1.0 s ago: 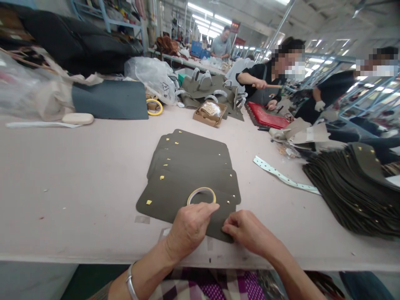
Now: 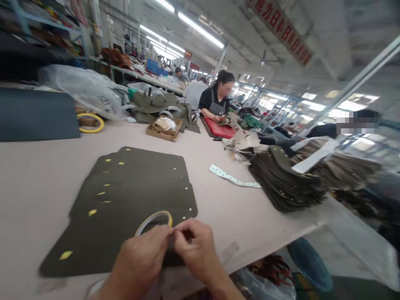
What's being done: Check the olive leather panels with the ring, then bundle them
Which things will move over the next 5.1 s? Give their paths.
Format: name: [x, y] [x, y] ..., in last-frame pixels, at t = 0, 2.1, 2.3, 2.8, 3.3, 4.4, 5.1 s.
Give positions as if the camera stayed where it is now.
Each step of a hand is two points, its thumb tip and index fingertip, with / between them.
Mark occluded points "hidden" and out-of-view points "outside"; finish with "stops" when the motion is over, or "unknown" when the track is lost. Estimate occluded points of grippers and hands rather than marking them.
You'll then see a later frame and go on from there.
yellow tape roll (ring): [154, 227] hidden [150, 244] [154, 242] [167, 219] [157, 211] [156, 209]
olive leather panel: [131, 210] [131, 210] [131, 210] [131, 210] [131, 210] [131, 210] [136, 219]
right hand: [178, 233]/[174, 238] [181, 232]/[177, 233] [181, 242]/[173, 237] [177, 249]/[172, 254] [187, 224]/[186, 229] [192, 210]/[193, 205] [190, 216]/[189, 219]

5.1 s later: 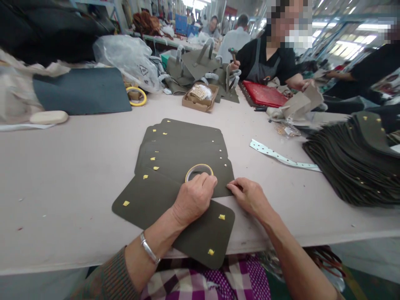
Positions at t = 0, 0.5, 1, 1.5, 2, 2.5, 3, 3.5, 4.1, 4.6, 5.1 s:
yellow tape roll (ring): [199, 176] [208, 187] [206, 189] [203, 179] [202, 177] [201, 179] [196, 179] [209, 183] [207, 187] [205, 176] [200, 176]
olive leather panel: [182, 182] [182, 190] [182, 190] [182, 190] [182, 190] [182, 190] [177, 189] [182, 195] stops
left hand: [213, 184]/[213, 186] [219, 195]/[227, 181] [217, 199]/[219, 199] [218, 190]/[216, 193] [213, 192]/[213, 194] [212, 192]/[212, 195] [209, 187]/[213, 190] [219, 196]/[228, 180] [219, 197]/[219, 199] [217, 188]/[216, 192] [212, 191]/[210, 194]
right hand: [230, 187]/[229, 189] [233, 197]/[227, 192] [229, 201]/[223, 202] [231, 185]/[230, 187] [227, 185]/[224, 188] [230, 187]/[227, 187] [227, 188]/[224, 191] [233, 192]/[228, 187] [231, 199]/[226, 201] [228, 181]/[229, 185] [226, 182]/[224, 186]

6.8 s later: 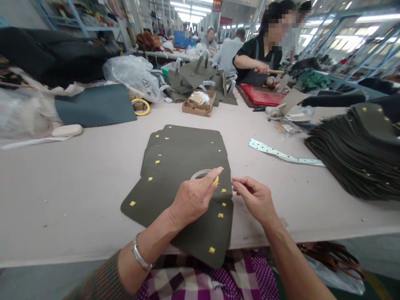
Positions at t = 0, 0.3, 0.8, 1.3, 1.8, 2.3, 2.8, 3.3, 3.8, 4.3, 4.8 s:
yellow tape roll (ring): [204, 179] [208, 180] [205, 179] [202, 171] [202, 173] [200, 176] [200, 169] [206, 172] [206, 170] [201, 169] [199, 168]
left hand: [214, 186]/[220, 170] [218, 191]/[223, 176] [216, 185]/[218, 185] [213, 182]/[213, 185] [212, 184]/[212, 188] [211, 184]/[212, 187] [210, 176]/[216, 171] [216, 181]/[220, 173] [216, 178]/[215, 184] [213, 181]/[212, 183] [211, 178]/[211, 179]
right hand: [233, 183]/[230, 182] [226, 192]/[219, 189] [226, 188]/[222, 189] [225, 168]/[225, 173] [223, 168]/[221, 168] [222, 169]/[220, 172] [224, 181]/[223, 183] [223, 180]/[219, 182] [225, 172]/[226, 177] [223, 170]/[222, 174] [227, 168]/[226, 169]

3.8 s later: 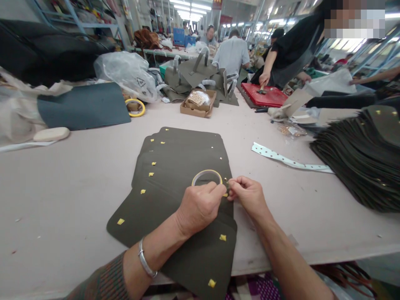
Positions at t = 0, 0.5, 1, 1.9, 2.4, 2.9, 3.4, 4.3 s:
yellow tape roll (ring): [207, 181] [201, 178] [199, 177] [201, 175] [205, 179] [202, 178] [203, 178] [208, 185]
left hand: [218, 192]/[217, 198] [214, 192]/[213, 194] [212, 189]/[212, 190] [211, 183]/[217, 173] [215, 190]/[219, 180] [215, 185]/[215, 192] [214, 185]/[216, 188] [221, 191]/[222, 197]
right hand: [228, 183]/[229, 188] [225, 179]/[224, 183] [230, 177]/[229, 178] [232, 187]/[227, 185] [223, 189]/[218, 192] [224, 184]/[222, 187] [224, 184]/[223, 174] [236, 171]/[239, 167]

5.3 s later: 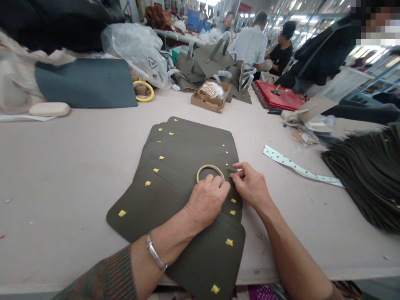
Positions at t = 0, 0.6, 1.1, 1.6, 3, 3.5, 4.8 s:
yellow tape roll (ring): [211, 177] [211, 176] hidden hidden [208, 176] [210, 178] [197, 177]
olive leather panel: [191, 187] [191, 187] [191, 187] [191, 187] [191, 187] [191, 187] [185, 202]
right hand: [235, 175]/[233, 168] [243, 174]/[239, 175] [231, 173]/[228, 173] [230, 192]/[228, 193] [231, 185]/[226, 188] [230, 178]/[229, 180] [226, 198]/[225, 199]

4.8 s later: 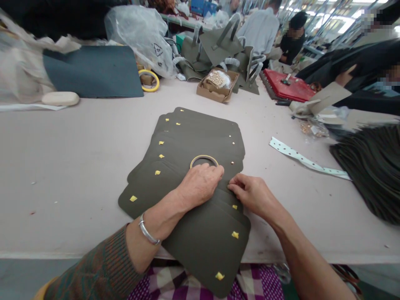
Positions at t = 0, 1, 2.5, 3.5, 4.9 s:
yellow tape roll (ring): [204, 166] [207, 163] [214, 166] [205, 166] [220, 162]
olive leather panel: [193, 188] [196, 182] stops
left hand: [219, 177]/[218, 178] [219, 174]/[221, 176] [226, 177]/[224, 182] [218, 177]/[217, 180] [233, 173]/[234, 172]
right hand: [232, 186]/[230, 187] [231, 188]/[229, 195] [238, 169]/[237, 173] [237, 172]/[234, 174] [243, 174]/[238, 176]

